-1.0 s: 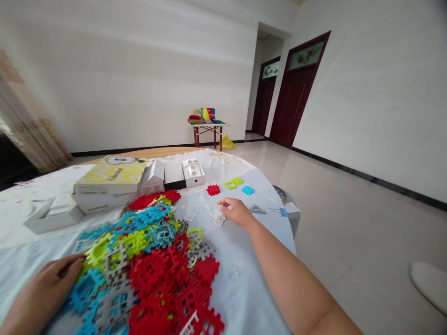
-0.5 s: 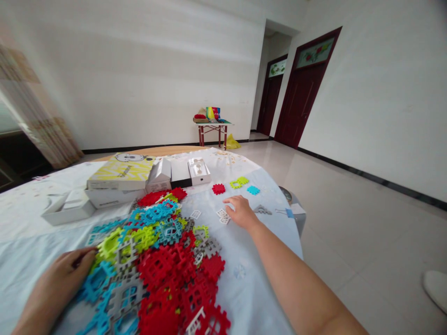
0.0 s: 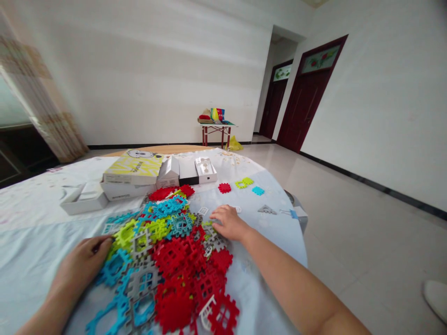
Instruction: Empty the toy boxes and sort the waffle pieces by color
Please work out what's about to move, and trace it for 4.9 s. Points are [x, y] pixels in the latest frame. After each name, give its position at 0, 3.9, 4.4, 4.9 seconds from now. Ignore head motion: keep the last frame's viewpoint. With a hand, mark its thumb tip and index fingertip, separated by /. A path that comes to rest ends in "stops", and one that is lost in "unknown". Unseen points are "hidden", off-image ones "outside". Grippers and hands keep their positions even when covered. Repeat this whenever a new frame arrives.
lime green waffle frame piece: [208, 227] [242, 184] stops
right hand: [214, 225]/[210, 221] [241, 183]/[242, 176] [240, 185]/[239, 181] [232, 184]/[230, 180]

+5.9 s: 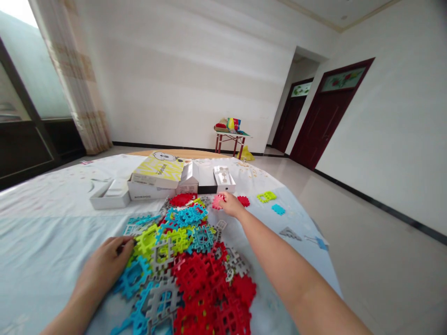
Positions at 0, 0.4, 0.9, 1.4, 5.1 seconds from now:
solid red waffle piece: [219, 202] [223, 209] [229, 200] stops
left hand: [134, 242]/[135, 242] [128, 241]/[132, 239] [120, 244]/[125, 245] [117, 248]/[124, 248] unknown
right hand: [220, 202]/[218, 195] [221, 215]/[220, 206] [225, 202]/[233, 200] [200, 213]/[201, 208] [278, 214]/[276, 213]

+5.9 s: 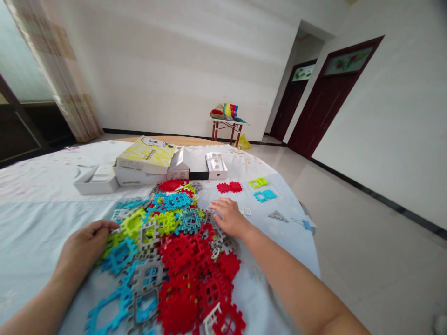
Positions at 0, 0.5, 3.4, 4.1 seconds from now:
gray waffle piece: [223, 241] [223, 241] [257, 211] [274, 214]
right hand: [214, 216]/[208, 209] [217, 211]/[214, 212] [251, 218]/[252, 206] [225, 241]/[226, 225]

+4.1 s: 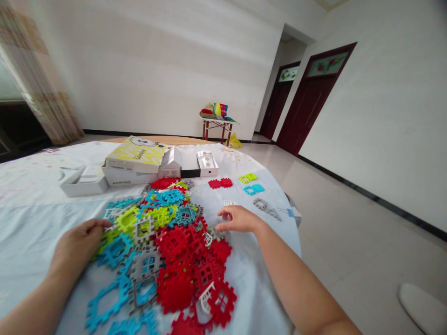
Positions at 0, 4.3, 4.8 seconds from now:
gray waffle piece: [217, 234] [256, 204] [256, 204]
right hand: [216, 231]/[217, 217] [259, 211]/[255, 204] [239, 201]/[235, 195]

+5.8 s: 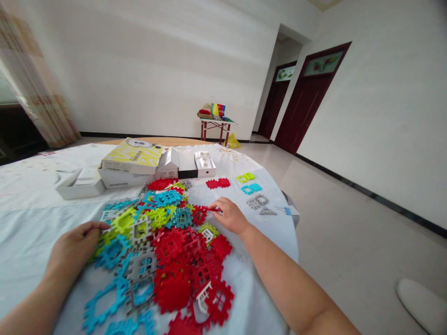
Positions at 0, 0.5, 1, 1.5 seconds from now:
red waffle frame piece: [213, 209] [213, 207] [211, 201] [214, 183]
right hand: [214, 214]/[208, 211] [222, 210]/[213, 210] [212, 204]/[213, 203] [216, 184]/[214, 185]

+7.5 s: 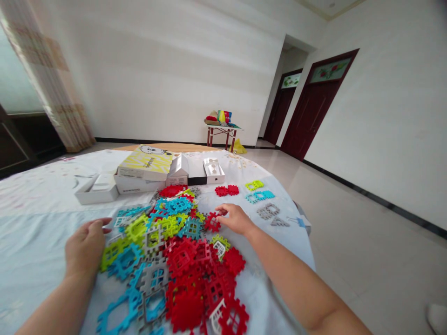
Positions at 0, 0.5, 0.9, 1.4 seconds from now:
red waffle window piece: [213, 221] [237, 188] [240, 189] [234, 188]
right hand: [218, 219]/[215, 211] [240, 188]/[240, 186] [239, 188]/[240, 187] [233, 188]/[232, 184]

